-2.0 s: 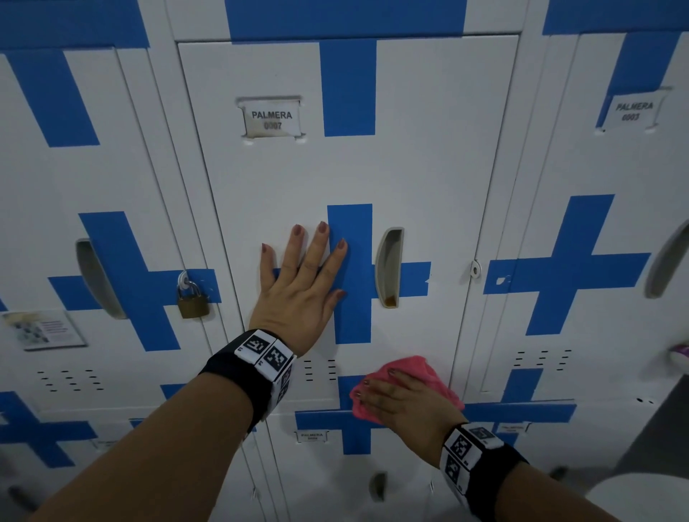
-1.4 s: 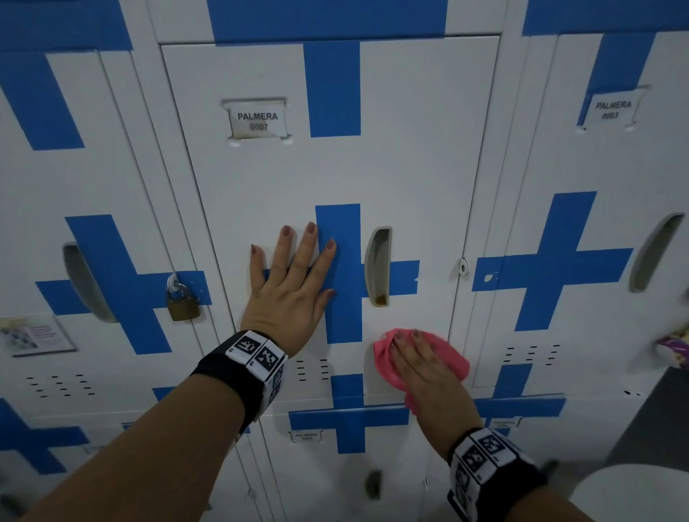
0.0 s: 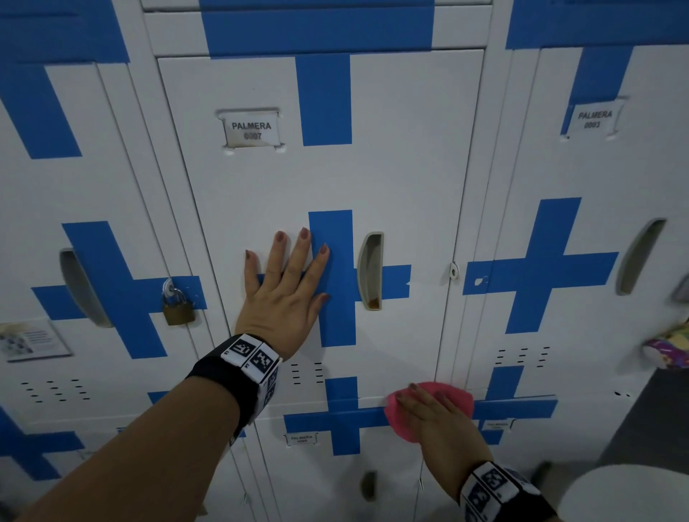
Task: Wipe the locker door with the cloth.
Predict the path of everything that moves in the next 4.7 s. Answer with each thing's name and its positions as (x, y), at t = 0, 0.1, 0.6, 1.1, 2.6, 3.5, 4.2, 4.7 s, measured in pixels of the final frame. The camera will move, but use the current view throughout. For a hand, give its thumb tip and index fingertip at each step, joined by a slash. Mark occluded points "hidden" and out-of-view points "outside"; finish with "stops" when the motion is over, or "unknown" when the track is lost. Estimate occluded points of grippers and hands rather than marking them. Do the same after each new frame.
pink cloth: (427, 407) (410, 438) (406, 368) (371, 276) (383, 283) (389, 293) (380, 296) (378, 316)
right hand: (424, 459)/(390, 409) (398, 423)/(385, 399) (397, 305)/(392, 312) (368, 267)/(371, 219) (356, 287)/(371, 244) (367, 303)/(371, 253) (376, 314)/(371, 272) (382, 339)/(376, 297)

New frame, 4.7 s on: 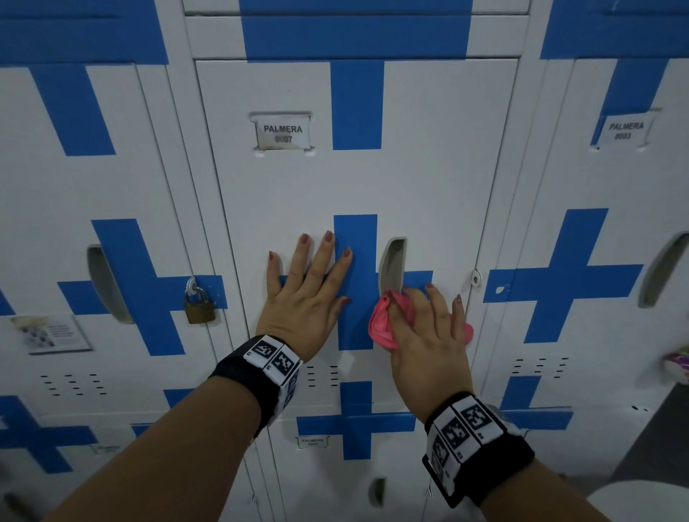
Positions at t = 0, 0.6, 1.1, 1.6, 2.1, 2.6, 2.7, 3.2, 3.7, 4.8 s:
pink cloth: (396, 321) (379, 325) (384, 388) (406, 326) (391, 267) (383, 279) (381, 279) (381, 282) (383, 302) (375, 301)
right hand: (400, 344)/(395, 301) (398, 347)/(397, 325) (386, 325)/(379, 328) (436, 268)/(440, 269) (392, 285)/(398, 245) (378, 297)/(393, 243) (374, 297)/(393, 243) (373, 297)/(385, 257) (382, 326)/(379, 305) (382, 298)/(379, 272)

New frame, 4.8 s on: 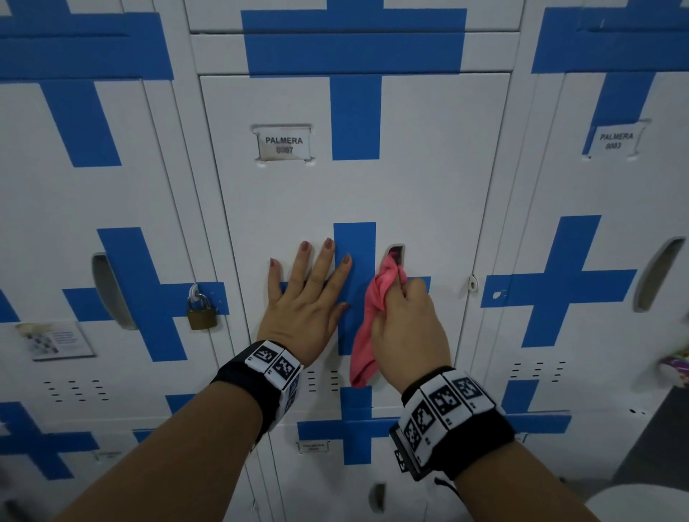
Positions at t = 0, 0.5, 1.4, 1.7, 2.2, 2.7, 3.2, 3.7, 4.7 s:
pink cloth: (375, 307) (372, 342) (360, 310) (348, 308) (360, 335) (384, 334) (400, 380) (414, 351) (394, 275)
left hand: (343, 300)/(342, 252) (342, 300)/(342, 252) (355, 322)/(340, 251) (361, 318)/(342, 251) (344, 299)/(343, 251) (342, 300)/(341, 251) (341, 303)/(342, 253) (408, 335)/(391, 280) (375, 249)/(382, 200)
right hand: (381, 304)/(378, 278) (373, 331)/(378, 318) (376, 285)/(371, 256) (352, 291)/(379, 244) (364, 320)/(382, 260) (393, 347)/(388, 294) (398, 327)/(381, 313) (422, 321)/(391, 289) (449, 273)/(446, 207)

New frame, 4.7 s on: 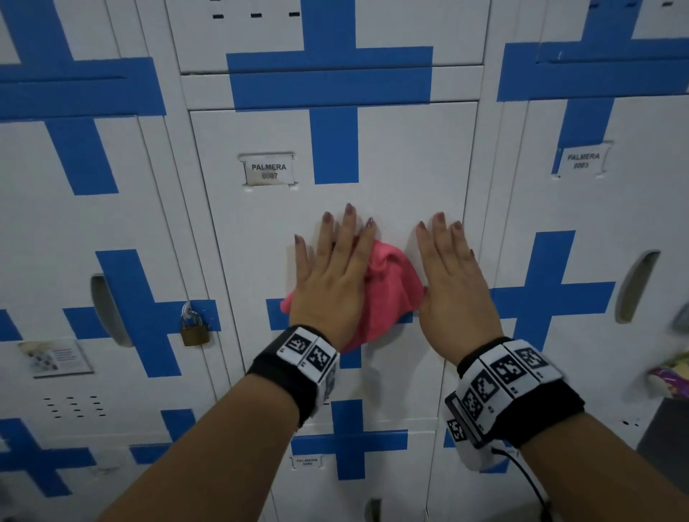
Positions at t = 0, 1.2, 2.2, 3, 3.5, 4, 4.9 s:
pink cloth: (377, 291) (391, 291) (369, 330) (375, 307) (369, 340) (365, 363) (380, 296)
left hand: (359, 267)/(364, 220) (383, 259)/(370, 252) (349, 298)/(346, 286) (373, 336)/(356, 280) (353, 368)/(364, 321) (338, 380)/(371, 344) (382, 338)/(395, 272)
right hand: (432, 288)/(425, 225) (423, 283)/(422, 232) (421, 295)/(422, 234) (424, 294)/(422, 234) (434, 306)/(425, 233) (435, 308)/(424, 234) (399, 295)/(420, 236)

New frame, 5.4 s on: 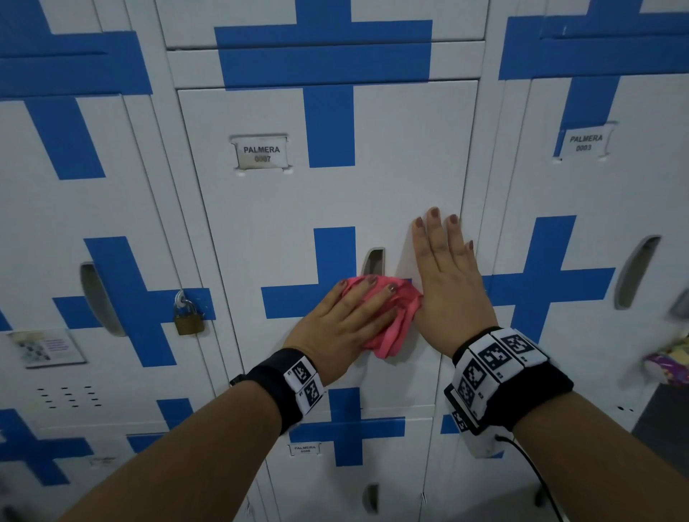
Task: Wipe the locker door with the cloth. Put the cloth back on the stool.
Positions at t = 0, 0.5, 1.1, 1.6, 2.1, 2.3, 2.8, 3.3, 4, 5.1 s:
pink cloth: (382, 312) (383, 342) (365, 291) (361, 330) (354, 406) (334, 441) (355, 416) (382, 430) outside outside
left hand: (359, 338)/(393, 301) (339, 358)/(385, 326) (356, 325)/(353, 273) (331, 371)/(357, 318) (328, 427)/(359, 385) (318, 463)/(342, 421) (313, 422)/(328, 391) (359, 421)/(357, 396) outside outside
right hand: (410, 280)/(422, 220) (431, 297)/(421, 221) (434, 291)/(422, 220) (426, 297)/(422, 219) (434, 294)/(423, 221) (434, 297)/(423, 225) (413, 338)/(403, 280) (387, 412)/(391, 329) outside outside

